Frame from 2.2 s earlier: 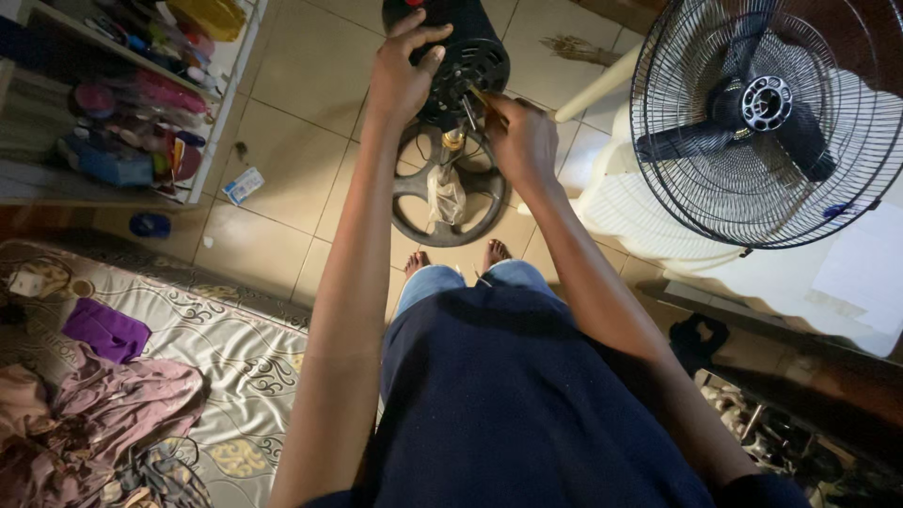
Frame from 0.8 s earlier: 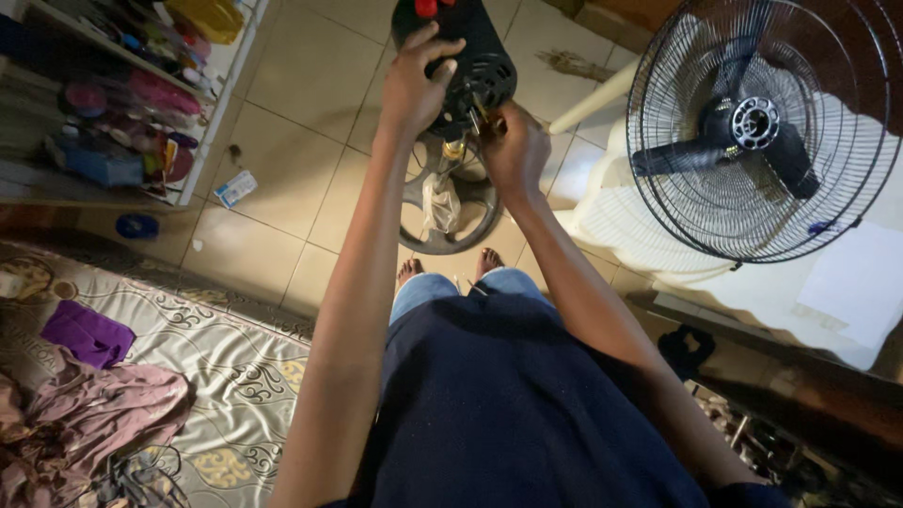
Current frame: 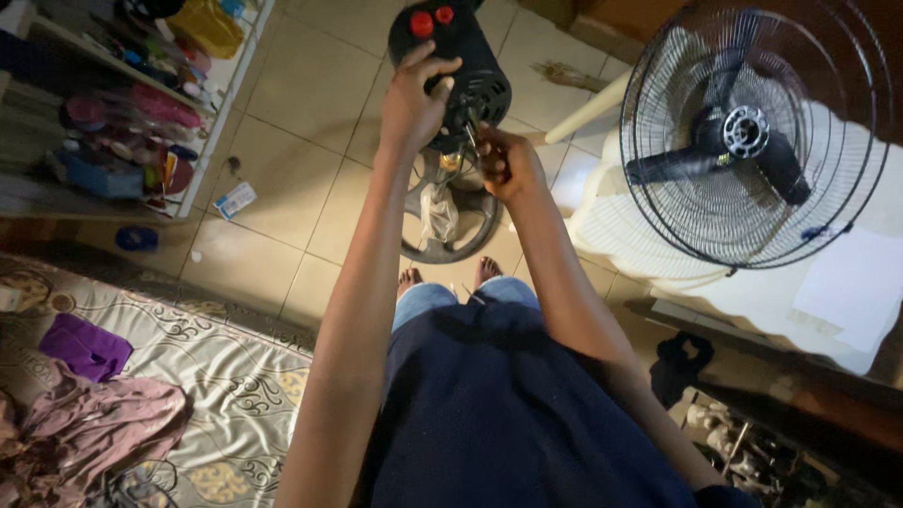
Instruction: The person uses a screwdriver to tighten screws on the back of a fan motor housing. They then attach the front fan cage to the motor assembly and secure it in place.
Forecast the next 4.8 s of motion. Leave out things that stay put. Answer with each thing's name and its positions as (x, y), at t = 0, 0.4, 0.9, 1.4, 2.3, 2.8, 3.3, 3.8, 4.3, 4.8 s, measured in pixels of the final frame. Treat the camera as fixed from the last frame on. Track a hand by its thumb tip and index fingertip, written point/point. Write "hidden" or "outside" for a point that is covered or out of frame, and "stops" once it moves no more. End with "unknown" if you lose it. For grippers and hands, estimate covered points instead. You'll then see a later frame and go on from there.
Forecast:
yellow-handled screwdriver: (483, 141) (483, 129) (482, 130) (489, 130) (483, 141) (677, 162) (713, 184) (700, 184) (483, 174) (458, 125)
black fan motor housing on stand: (451, 71) (454, 66) (454, 66) (455, 68) (449, 64) (431, 67) (416, 76) (416, 76) (437, 66) (454, 76)
left hand: (451, 80)/(456, 59) (452, 79)/(458, 56) (451, 79)/(456, 57) (453, 82)/(457, 60) (446, 80)/(451, 59) (425, 89)/(427, 61) (385, 161)/(368, 145) (399, 152)/(386, 143) (411, 110)/(391, 96) (419, 96)/(396, 74)
right hand: (481, 127)/(482, 132) (490, 128)/(488, 125) (488, 129)/(491, 127) (494, 130)/(490, 121) (485, 125)/(484, 136) (667, 165)/(663, 148) (704, 186)/(711, 181) (683, 195)/(682, 196) (468, 183)/(467, 176) (450, 121)/(446, 113)

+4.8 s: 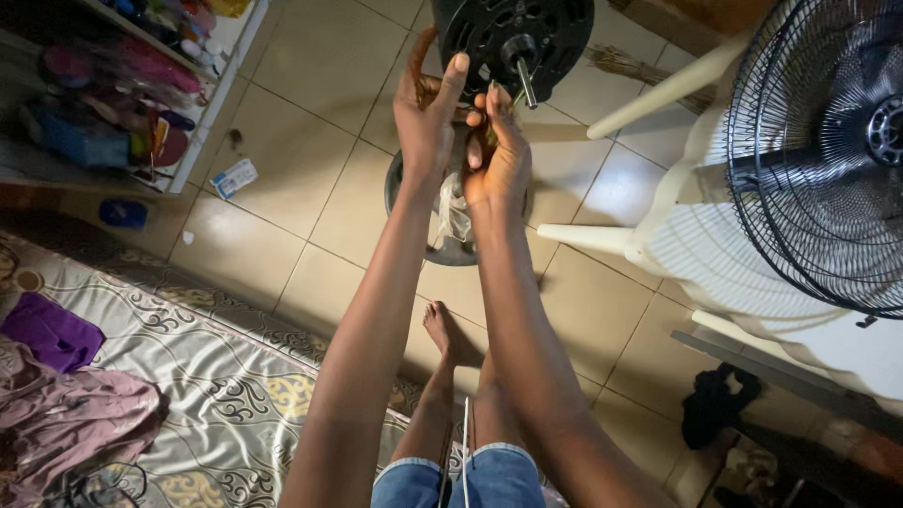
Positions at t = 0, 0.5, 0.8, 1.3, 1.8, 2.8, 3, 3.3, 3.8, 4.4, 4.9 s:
yellow-handled screwdriver: (511, 107) (541, 90) (524, 101) (524, 104) (498, 139) (504, 133) (503, 131) (501, 136) (502, 134) stops
black fan motor housing on stand: (515, 35) (522, 31) (520, 22) (510, 25) (509, 19) (509, 21) (508, 18) (503, 17) stops
left hand: (463, 58)/(432, 24) (472, 76)/(439, 35) (475, 77)/(440, 40) (481, 87)/(434, 43) (482, 75)/(435, 44) (482, 82)/(437, 52) stops
right hand: (501, 99)/(496, 88) (508, 76)/(500, 103) (511, 78)/(505, 89) (503, 83)/(500, 78) (493, 164)/(501, 141) (515, 128)/(505, 131) (501, 135)/(508, 135) (509, 130)/(495, 133) (509, 130)/(496, 136) (495, 132)/(498, 139) (507, 133)/(511, 139)

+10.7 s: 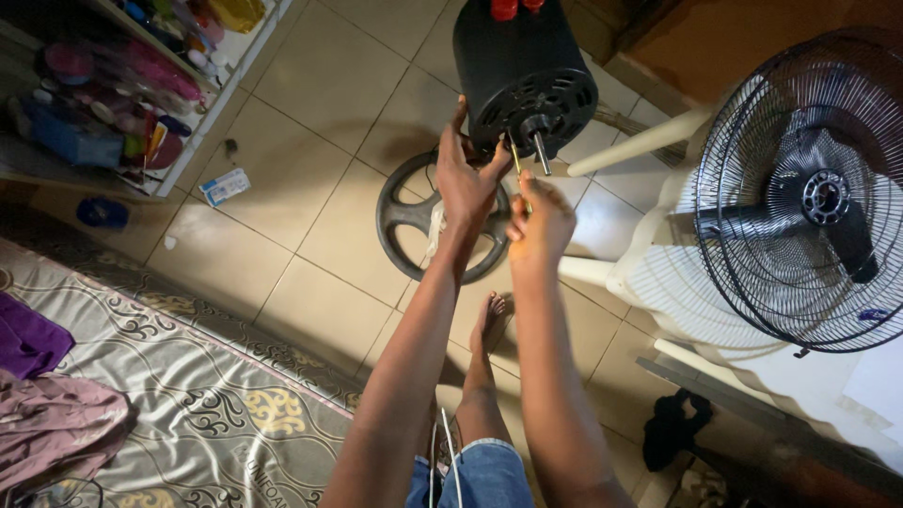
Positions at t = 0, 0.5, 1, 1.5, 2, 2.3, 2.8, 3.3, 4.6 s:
right hand: (525, 175)/(521, 183) (531, 174)/(531, 183) (520, 182)/(527, 184) (521, 178)/(538, 177) (527, 165)/(513, 174) (520, 177)/(531, 177) (528, 184)/(528, 187) stops

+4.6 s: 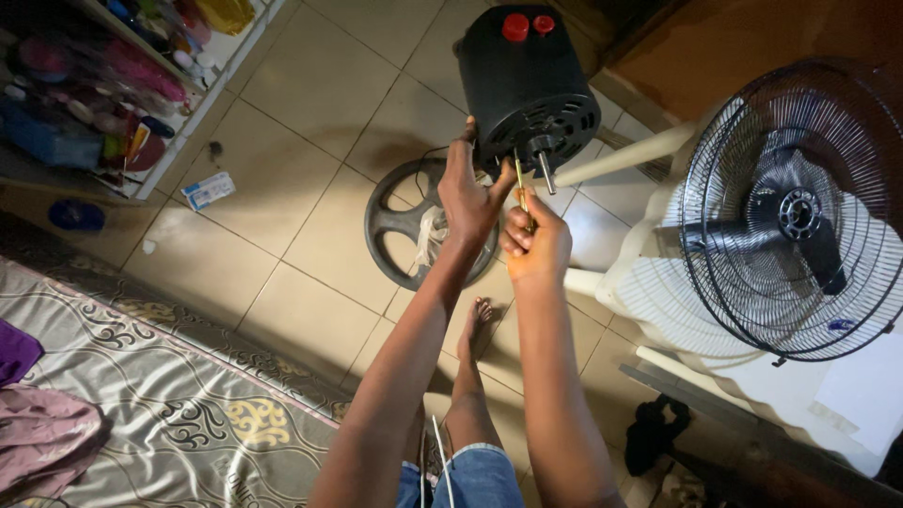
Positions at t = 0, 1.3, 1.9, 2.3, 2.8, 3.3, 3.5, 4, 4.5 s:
yellow-handled screwdriver: (521, 185) (521, 189) (517, 239) (733, 338) (762, 287) (770, 273) (775, 275) (643, 247) (578, 164)
black fan motor housing on stand: (528, 92) (527, 92) (504, 101) (504, 101) (504, 101) (504, 101) (504, 101) (536, 117) (535, 118)
left hand: (507, 159)/(470, 121) (508, 165)/(468, 134) (476, 178)/(442, 158) (470, 203)/(427, 172) (485, 285)/(473, 267) (469, 199)/(455, 182) (478, 198)/(460, 179) (489, 140)/(466, 105) (487, 101)/(472, 105)
right hand: (530, 192)/(522, 197) (529, 194)/(523, 205) (530, 239)/(510, 250) (731, 331)/(723, 330) (749, 290)/(758, 287) (756, 287)/(763, 290) (764, 291)/(770, 293) (622, 249)/(628, 244) (556, 163)/(551, 157)

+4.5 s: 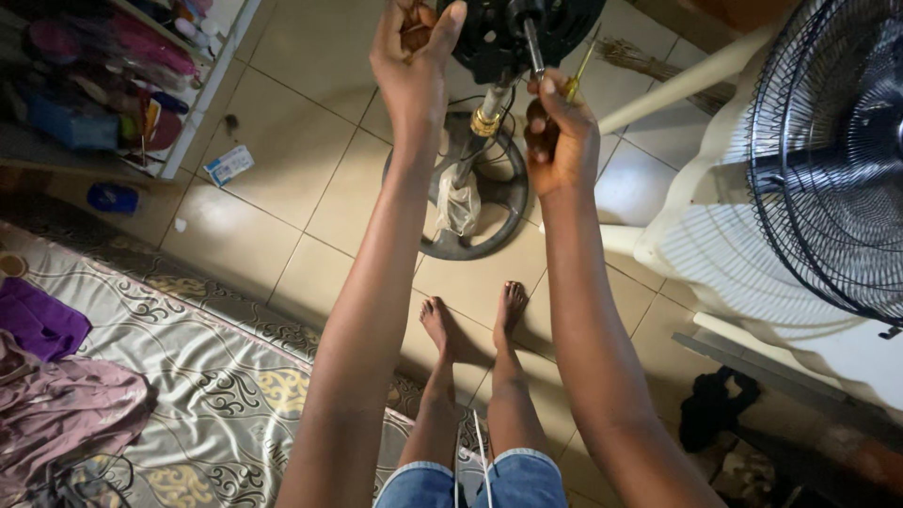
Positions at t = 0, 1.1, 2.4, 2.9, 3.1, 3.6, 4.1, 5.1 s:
yellow-handled screwdriver: (576, 79) (584, 60) (547, 80) (549, 91) (547, 81) (551, 101) (551, 90) (548, 86)
black fan motor housing on stand: (519, 28) (541, 7) outside stops
left hand: (453, 7)/(437, 16) (493, 49)/(468, 26) (524, 49)/(513, 35) (525, 48)/(513, 35) (525, 51)/(513, 36) (524, 50)/(512, 33) (527, 56)/(516, 37) (524, 56)/(516, 41)
right hand: (549, 81)/(544, 76) (547, 45)/(547, 55) (547, 92)/(551, 84) (541, 96)/(552, 82) (542, 90)/(545, 86) (542, 94)/(539, 91) (551, 103)/(566, 85) (548, 99)/(554, 104)

